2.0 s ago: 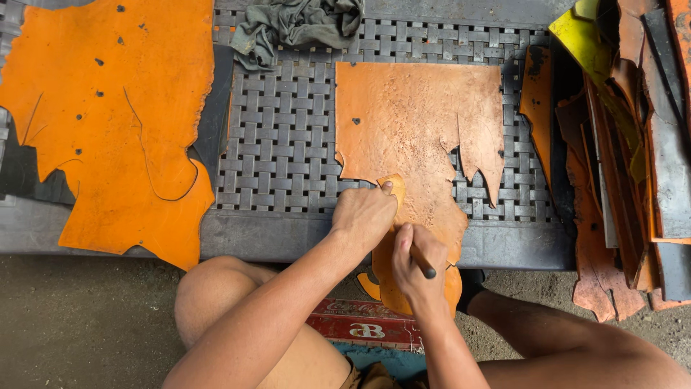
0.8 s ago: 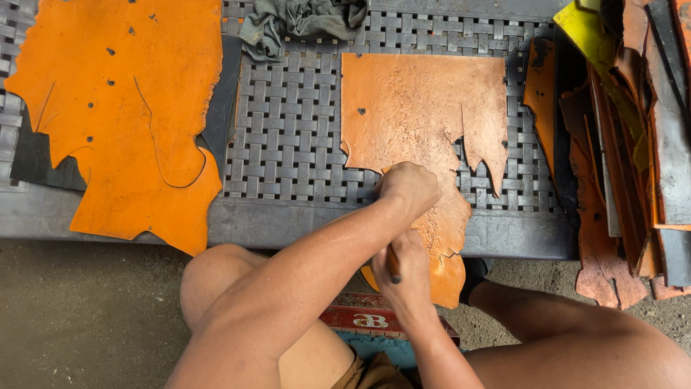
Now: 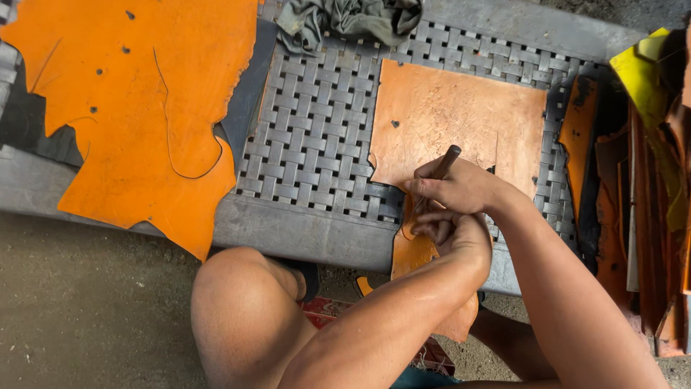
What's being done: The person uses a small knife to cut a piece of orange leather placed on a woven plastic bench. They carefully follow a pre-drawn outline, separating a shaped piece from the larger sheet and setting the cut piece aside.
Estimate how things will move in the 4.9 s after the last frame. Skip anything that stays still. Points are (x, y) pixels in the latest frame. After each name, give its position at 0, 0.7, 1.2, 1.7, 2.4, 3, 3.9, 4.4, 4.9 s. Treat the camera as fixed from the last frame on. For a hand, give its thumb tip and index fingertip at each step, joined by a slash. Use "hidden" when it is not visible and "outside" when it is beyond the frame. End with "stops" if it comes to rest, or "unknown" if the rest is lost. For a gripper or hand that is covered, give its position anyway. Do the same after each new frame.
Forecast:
wooden-handled awl-like knife: (438, 173) (432, 184) (414, 159) (452, 146) (583, 120) (564, 292) (467, 260) stops
small orange shaped template piece: (411, 219) (413, 225) (418, 218) (420, 215) (414, 205) (410, 235) (453, 221) (456, 216) (454, 212)
left hand: (428, 221)/(425, 225) (431, 221)/(429, 230) (430, 221)/(430, 207) (427, 219)/(428, 204) (430, 229)/(426, 207) (389, 254)/(395, 210) (437, 234)/(450, 210) (438, 230)/(455, 204) (439, 228)/(453, 202)
right hand: (408, 186)/(420, 198) (403, 199)/(415, 209) (389, 171)/(401, 174) (423, 151)/(429, 170) (528, 117)/(530, 137) (529, 269)/(524, 267) (446, 252)/(456, 232) (448, 245)/(457, 230) (450, 245)/(455, 229)

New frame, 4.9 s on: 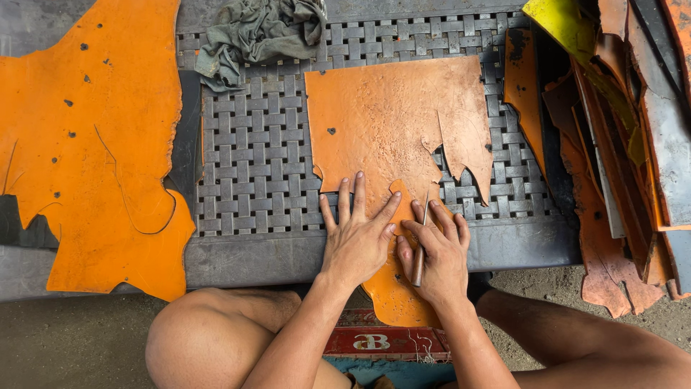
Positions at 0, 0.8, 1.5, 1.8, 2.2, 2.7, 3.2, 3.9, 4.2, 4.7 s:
wooden-handled awl-like knife: (420, 252) (421, 253) (420, 252) (420, 254) (419, 254) (419, 254) (418, 255) (448, 212) (461, 194) (453, 191)
left hand: (390, 226)/(399, 197) (391, 227)/(400, 200) (367, 223)/(397, 199) (364, 223)/(397, 200) (364, 224)/(398, 201) (364, 227)/(398, 203) (363, 229)/(398, 202) (387, 226)/(398, 196) (393, 226)/(398, 195) (387, 219)/(399, 192)
right hand: (402, 241)/(404, 224) (402, 242)/(406, 227) (401, 243)/(405, 227) (397, 243)/(403, 229) (395, 243)/(404, 230) (395, 244)/(403, 231) (394, 244)/(404, 231) (408, 231)/(419, 224) (442, 171)/(433, 183) (430, 170)/(423, 187)

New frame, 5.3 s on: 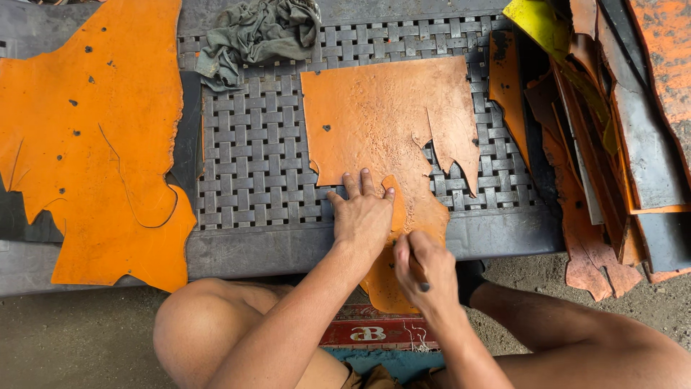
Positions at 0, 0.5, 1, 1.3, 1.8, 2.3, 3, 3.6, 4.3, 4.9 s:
wooden-handled awl-like knife: (416, 268) (406, 278) (402, 271) (402, 272) (557, 269) (381, 174) (367, 166) (385, 140) (420, 136) (492, 246)
small orange shaped template piece: (395, 204) hidden hidden hidden hidden (389, 217) (389, 216) (392, 203) (399, 194) (372, 228)
left hand: (379, 216)/(389, 188) (394, 197)/(388, 207) (396, 201)/(393, 207) (397, 202)/(395, 207) (395, 210)/(394, 209) (409, 212)/(404, 215) (404, 208)/(400, 214) (393, 216)/(393, 220) (391, 214)/(391, 222) (371, 257)/(371, 230)
right hand: (403, 238)/(407, 254) (388, 248)/(391, 251) (385, 250)/(390, 253) (382, 249)/(387, 248) (525, 201)/(513, 217) (361, 195)/(377, 201) (363, 186)/(375, 189) (367, 155)/(386, 167) (390, 149)/(412, 161) (469, 224)/(467, 222)

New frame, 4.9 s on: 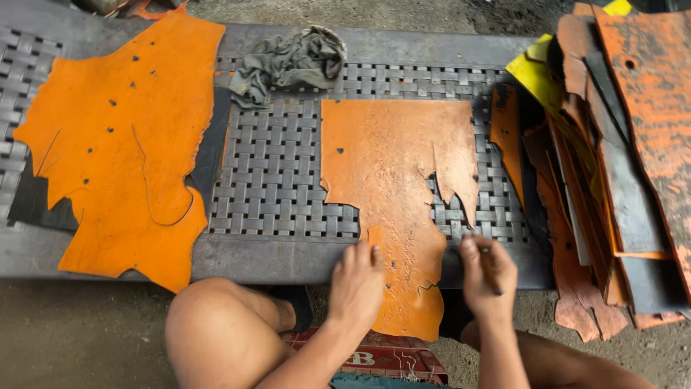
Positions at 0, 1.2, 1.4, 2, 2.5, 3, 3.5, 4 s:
wooden-handled awl-like knife: (486, 266) (441, 258) stops
small orange shaped template piece: (375, 240) (423, 220) stops
left hand: (371, 267)/(373, 242) (410, 238)/(415, 213) (413, 236)/(416, 212) (410, 236)/(414, 212) (410, 235)/(409, 207) (410, 235)/(411, 208) (400, 233)/(409, 207) (396, 233)/(409, 207)
right hand: (465, 243)/(463, 242) (419, 253)/(428, 233) (417, 248)/(426, 232) stops

